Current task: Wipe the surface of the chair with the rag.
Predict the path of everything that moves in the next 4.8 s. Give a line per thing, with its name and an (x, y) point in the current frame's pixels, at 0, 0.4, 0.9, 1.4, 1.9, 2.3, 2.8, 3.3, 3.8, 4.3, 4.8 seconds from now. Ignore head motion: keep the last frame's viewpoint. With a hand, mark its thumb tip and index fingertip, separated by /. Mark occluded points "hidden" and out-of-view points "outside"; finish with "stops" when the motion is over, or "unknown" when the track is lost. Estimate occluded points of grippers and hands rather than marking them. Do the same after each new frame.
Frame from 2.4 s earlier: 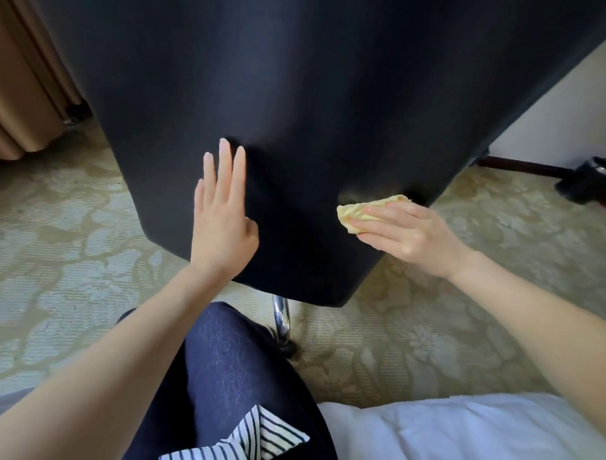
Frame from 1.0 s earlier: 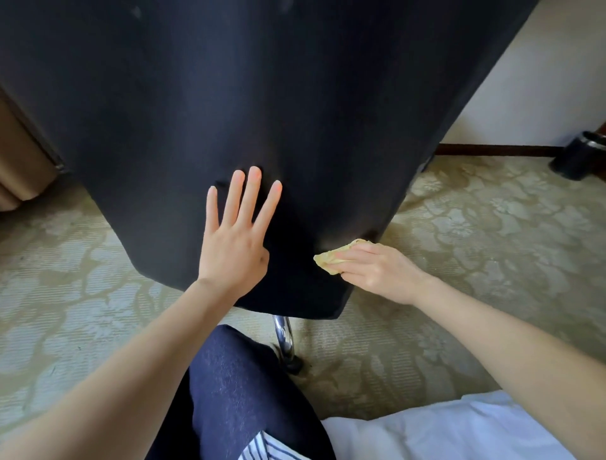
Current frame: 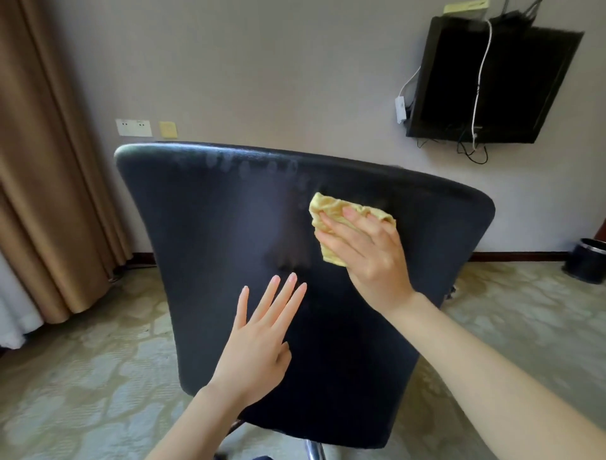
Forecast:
yellow rag: (347, 224) (316, 289) (394, 199) (339, 178) (273, 172) (448, 220) (388, 200) (354, 169) (271, 254) (248, 341) (342, 203)
black office chair: (303, 289) (303, 289) (288, 288) (284, 294) (299, 291) (304, 292) (320, 294) (341, 289) (332, 298) (334, 306) (325, 293)
left hand: (277, 347)/(300, 281) (246, 264)/(243, 197) (188, 198)/(179, 135) (179, 188)/(190, 130) (169, 187)/(200, 134) (186, 212)/(169, 148) (201, 240)/(210, 153) (229, 260)/(279, 155) (238, 263)/(267, 173) (258, 256)/(274, 175) (277, 198)/(274, 185)
right hand: (340, 228)/(323, 222) (313, 300)/(303, 298) (392, 200)/(378, 190) (317, 202)/(329, 154) (262, 176)/(251, 157) (434, 221)/(462, 197) (372, 200)/(405, 180) (332, 183)/(348, 146) (255, 264)/(243, 235) (254, 346)/(248, 347) (335, 208)/(315, 208)

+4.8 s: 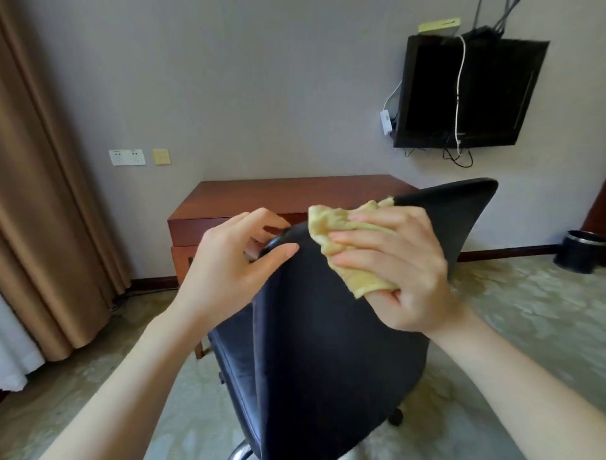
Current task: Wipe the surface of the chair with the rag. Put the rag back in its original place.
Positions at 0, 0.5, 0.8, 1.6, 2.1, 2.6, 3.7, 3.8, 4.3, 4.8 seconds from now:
yellow rag: (355, 247) (317, 189) (341, 167) (448, 191) (495, 196) (474, 188) outside outside outside outside
black office chair: (346, 327) (309, 248) (304, 221) (413, 200) (457, 191) (455, 190) hidden hidden hidden hidden
left hand: (296, 243)/(291, 231) (250, 242)/(251, 240) (213, 226)/(219, 221) (421, 181)/(383, 207) (512, 171)/(451, 195) (463, 168)/(439, 186) outside/(598, 145) outside outside outside
right hand: (350, 252)/(331, 251) (301, 174)/(283, 177) (327, 157)/(307, 163) (426, 187)/(413, 197) (465, 190)/(456, 189) (456, 174)/(450, 174) outside outside outside outside

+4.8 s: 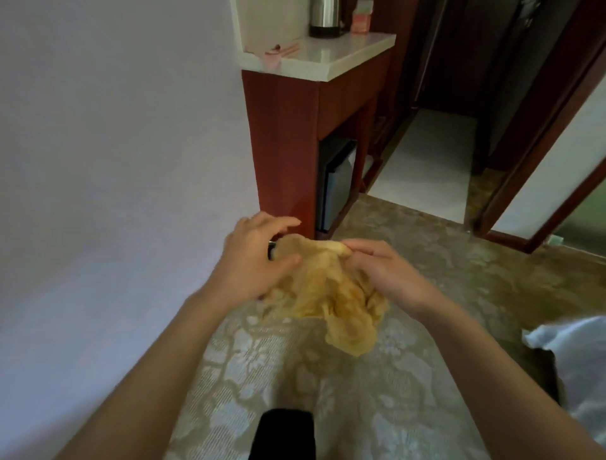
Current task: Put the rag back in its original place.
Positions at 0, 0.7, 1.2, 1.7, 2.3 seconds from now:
yellow rag: (326, 289) (372, 129) (369, 76) (322, 53) (317, 58)
left hand: (299, 251)/(301, 219) (367, 128)/(371, 121) (367, 56)/(364, 61) (319, 33)/(316, 34) (313, 48)/(303, 52)
right hand: (338, 259)/(324, 263) (367, 116)/(364, 98) (373, 53)/(376, 54) (326, 33)/(326, 30) (321, 51)/(307, 45)

